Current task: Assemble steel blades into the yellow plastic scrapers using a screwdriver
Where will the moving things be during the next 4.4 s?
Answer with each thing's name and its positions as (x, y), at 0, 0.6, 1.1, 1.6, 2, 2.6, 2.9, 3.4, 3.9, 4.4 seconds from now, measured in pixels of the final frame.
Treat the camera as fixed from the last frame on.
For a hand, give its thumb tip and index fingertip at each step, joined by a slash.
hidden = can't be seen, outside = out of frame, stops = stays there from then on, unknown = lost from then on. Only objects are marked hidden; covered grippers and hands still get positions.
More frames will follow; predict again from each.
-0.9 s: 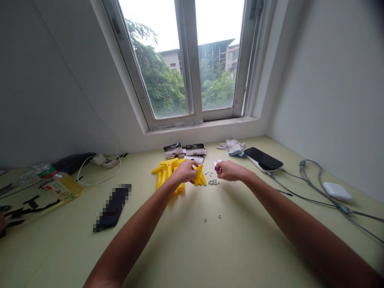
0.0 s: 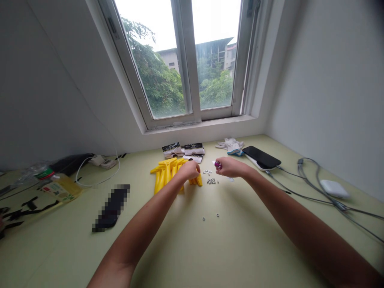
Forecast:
purple-handled screwdriver: (218, 165) (219, 161) (218, 162) (218, 162) (218, 161) (220, 158) (219, 158) (220, 158) (236, 149) (257, 188)
left hand: (196, 176)/(199, 175) (202, 222)/(205, 224) (211, 218)/(223, 212) (212, 217)/(216, 221) (209, 221)/(213, 222) (208, 171)/(208, 170) (210, 173)/(209, 171) (210, 172)/(208, 171) (208, 198)/(211, 201) (177, 214)/(184, 216)
right hand: (218, 172)/(219, 171) (218, 169)/(219, 167) (217, 169)/(219, 167) (216, 169)/(219, 168) (215, 169)/(219, 168) (216, 164)/(220, 164) (216, 164)/(221, 164) (216, 163)/(221, 163) (224, 148)/(229, 148) (257, 191)/(255, 183)

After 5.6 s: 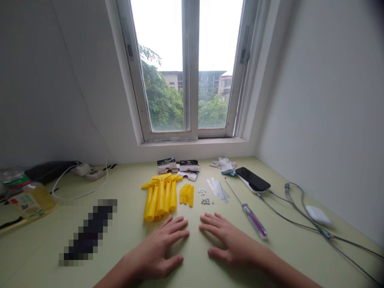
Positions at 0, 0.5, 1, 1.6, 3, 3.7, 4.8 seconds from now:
yellow plastic scraper handle: (161, 194) (161, 194) (161, 194) (161, 196) (174, 246) stops
right hand: (213, 258)/(199, 229) (214, 253)/(201, 230) (210, 237)/(201, 229) (208, 230)/(204, 231) (207, 193)/(203, 196) (193, 201)/(191, 186) (222, 191)/(227, 193)

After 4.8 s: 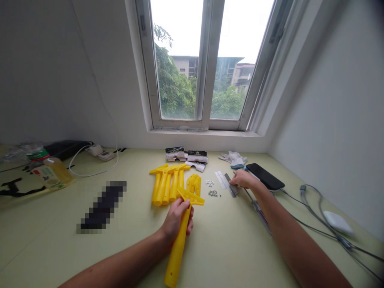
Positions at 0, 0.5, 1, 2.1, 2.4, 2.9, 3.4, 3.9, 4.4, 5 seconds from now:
yellow plastic scraper handle: (182, 232) (182, 232) (182, 232) (189, 238) (188, 241) (189, 242) (190, 243) (189, 245) (188, 247) (185, 243)
steel scraper blade: (231, 183) (233, 185) (232, 184) (201, 198) (199, 200) (198, 201) (199, 202) (199, 203) (199, 209) (194, 204)
left hand: (190, 200)/(189, 206) (190, 199)/(189, 206) (191, 199)/(189, 206) (199, 208)/(198, 206) (198, 210)/(198, 208) (199, 212)/(198, 209) (199, 212)/(199, 210) (198, 212)/(200, 211) (194, 205)/(195, 211) (191, 198)/(191, 207)
right hand: (231, 184)/(235, 186) (230, 185)/(236, 186) (231, 185)/(233, 185) (200, 197)/(200, 198) (198, 199)/(199, 200) (197, 201)/(197, 202) (198, 202)/(197, 204) (199, 203)/(197, 204) (197, 208)/(196, 209) (195, 208)/(193, 206)

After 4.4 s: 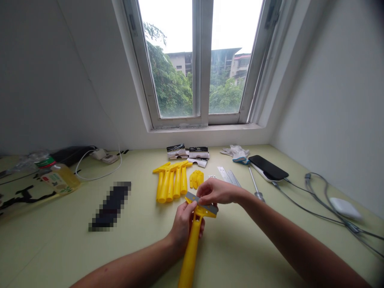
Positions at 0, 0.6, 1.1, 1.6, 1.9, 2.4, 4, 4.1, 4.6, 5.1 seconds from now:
yellow plastic clamp plate: hidden hidden hidden hidden (195, 177) (197, 178) hidden hidden outside (247, 275)
steel scraper blade: (202, 203) (197, 198) (197, 199) (197, 199) (198, 199) (198, 201) (193, 197) stops
left hand: (197, 199)/(199, 205) (194, 193)/(194, 202) (194, 194)/(194, 202) (195, 195)/(197, 201) (195, 195)/(194, 203) (195, 195)/(195, 203) (189, 192)/(190, 200) (190, 193)/(190, 200) (193, 195)/(191, 202) (192, 194)/(192, 201)
right hand: (200, 202)/(199, 203) (198, 202)/(196, 201) (198, 202)/(197, 201) (198, 202)/(197, 202) (201, 181)/(200, 181) (200, 194)/(195, 171) outside outside outside (260, 272)/(242, 253)

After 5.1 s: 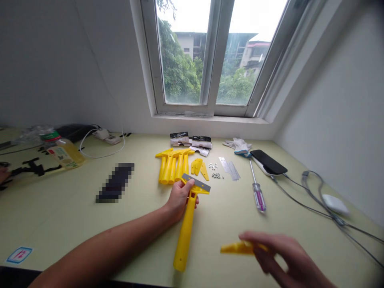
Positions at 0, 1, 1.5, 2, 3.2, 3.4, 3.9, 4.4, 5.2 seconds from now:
yellow plastic scraper handle: (188, 218) (194, 212) (195, 213) (196, 213) (194, 212) stops
yellow plastic clamp plate: (241, 249) (201, 172) (201, 180) (201, 183) (201, 182) (201, 183) (202, 184) (203, 184) (199, 181)
steel scraper blade: (196, 182) (199, 178) (194, 177) hidden (199, 176) (202, 179) (203, 180) (204, 179) (199, 176)
small steel screw: hidden hidden hidden hidden hidden hidden hidden (216, 167) (206, 178)
left hand: (195, 179)/(193, 185) (198, 174)/(196, 180) (198, 176)/(200, 181) (200, 177)/(202, 182) (203, 180)/(202, 182) (202, 182)/(200, 186) (204, 183)/(201, 188) (204, 183)/(202, 187) (201, 180)/(199, 185)
right hand: (253, 247)/(238, 231) (206, 169)/(208, 173) (201, 177)/(206, 178) (201, 179)/(204, 180) (201, 181)/(200, 178) (206, 174)/(204, 175) (220, 166)/(216, 167) (217, 167)/(217, 168) (209, 179)/(205, 182)

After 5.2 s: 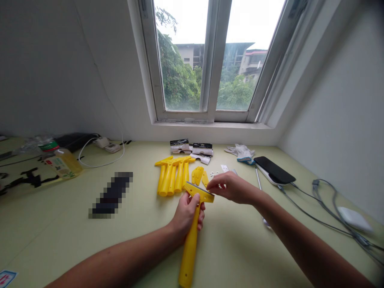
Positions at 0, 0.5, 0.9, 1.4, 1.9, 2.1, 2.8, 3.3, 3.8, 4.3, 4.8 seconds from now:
left hand: (202, 193)/(199, 198) (200, 193)/(200, 197) (201, 194)/(200, 198) (204, 196)/(200, 199) (205, 197)/(201, 200) (203, 196)/(200, 199) (205, 196)/(202, 199) (206, 198)/(202, 200) (206, 198)/(202, 200) (205, 197)/(201, 200) (205, 193)/(200, 187)
right hand: (210, 191)/(207, 194) (208, 196)/(206, 199) (207, 199)/(207, 199) (205, 200)/(205, 195) (206, 202)/(204, 193) (204, 201)/(204, 191) (207, 202)/(208, 204) (210, 203)/(208, 204) (209, 203)/(209, 203) (208, 200)/(208, 202) (209, 197)/(210, 198)

